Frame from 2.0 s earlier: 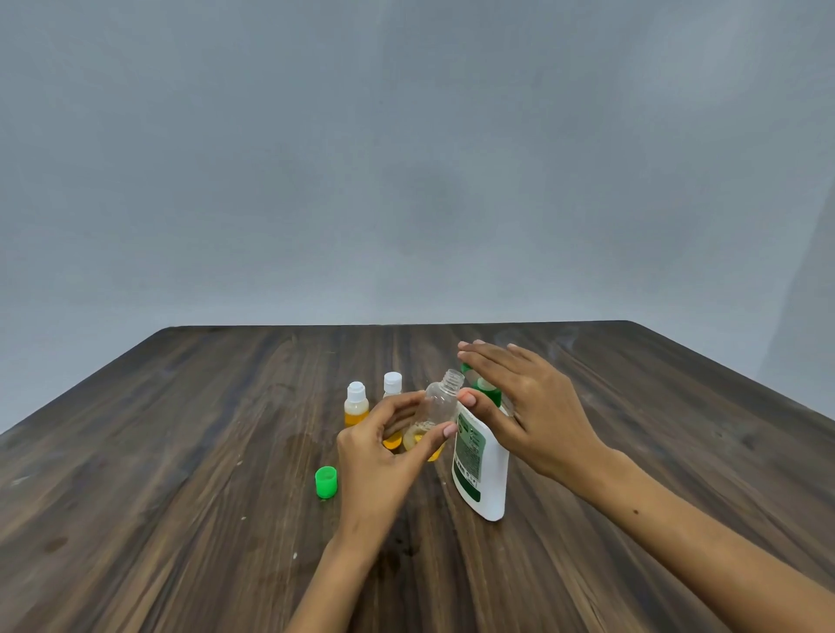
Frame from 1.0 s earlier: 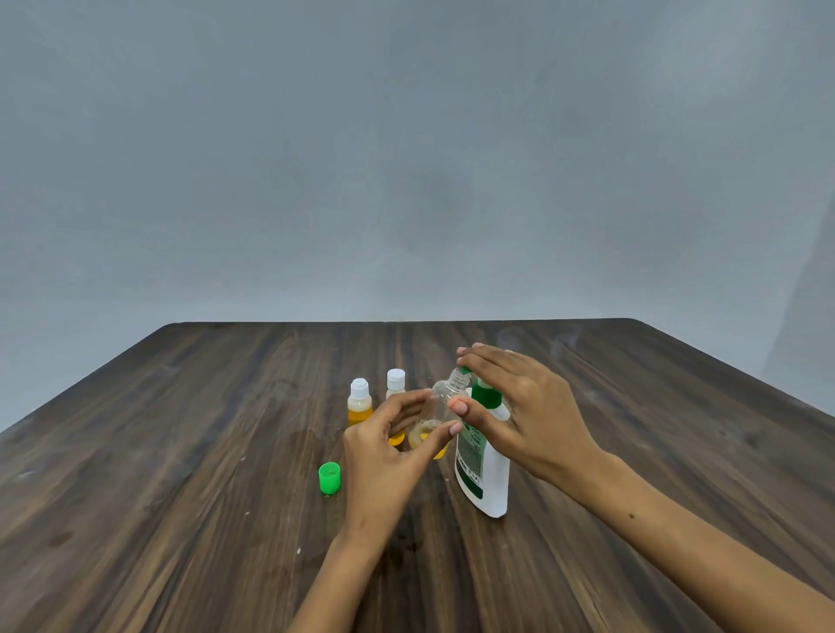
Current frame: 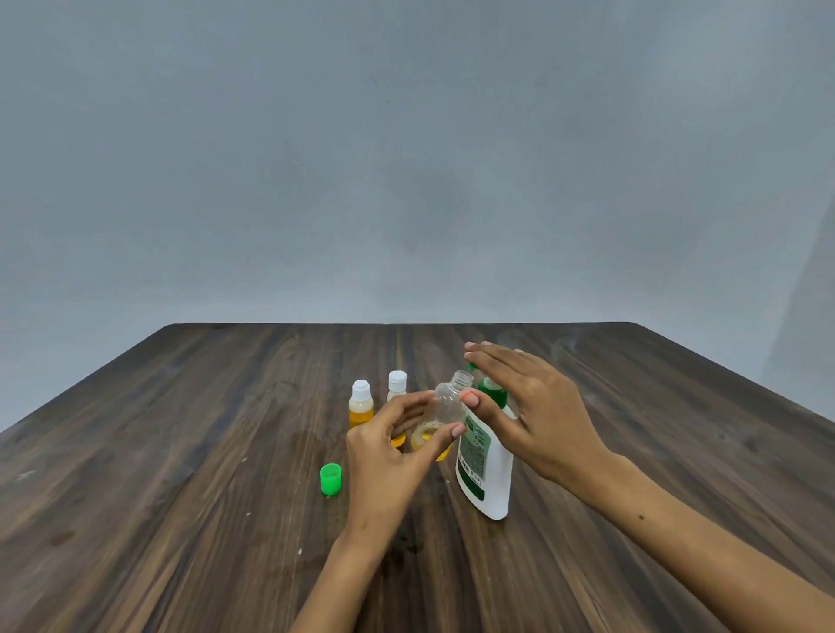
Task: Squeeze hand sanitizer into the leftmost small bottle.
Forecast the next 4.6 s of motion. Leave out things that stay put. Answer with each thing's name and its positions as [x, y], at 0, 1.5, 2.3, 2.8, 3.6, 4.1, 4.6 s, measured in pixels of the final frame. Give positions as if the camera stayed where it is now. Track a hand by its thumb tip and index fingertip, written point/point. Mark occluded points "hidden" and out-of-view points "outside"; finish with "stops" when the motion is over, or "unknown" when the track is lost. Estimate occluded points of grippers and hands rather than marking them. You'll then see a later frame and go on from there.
right hand: [462, 384]/[461, 356] [456, 397]/[462, 357] [458, 398]/[461, 356] [457, 399]/[463, 353] [456, 401]/[460, 352] [457, 396]/[460, 355] [458, 392]/[460, 357]

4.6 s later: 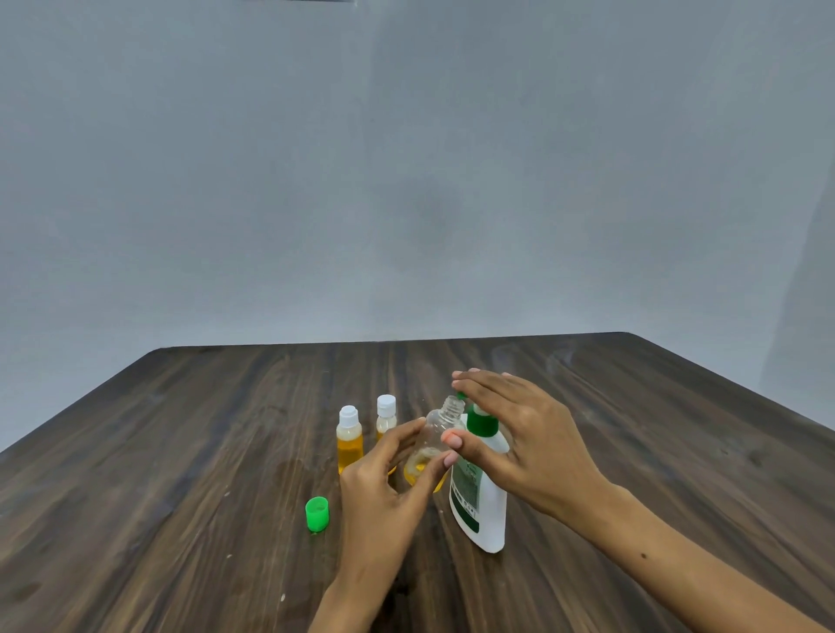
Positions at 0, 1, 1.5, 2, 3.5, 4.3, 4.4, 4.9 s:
right hand: [444, 424]/[448, 382] [457, 408]/[452, 376] [457, 405]/[450, 377] [456, 413]/[452, 384] [448, 418]/[451, 387] stops

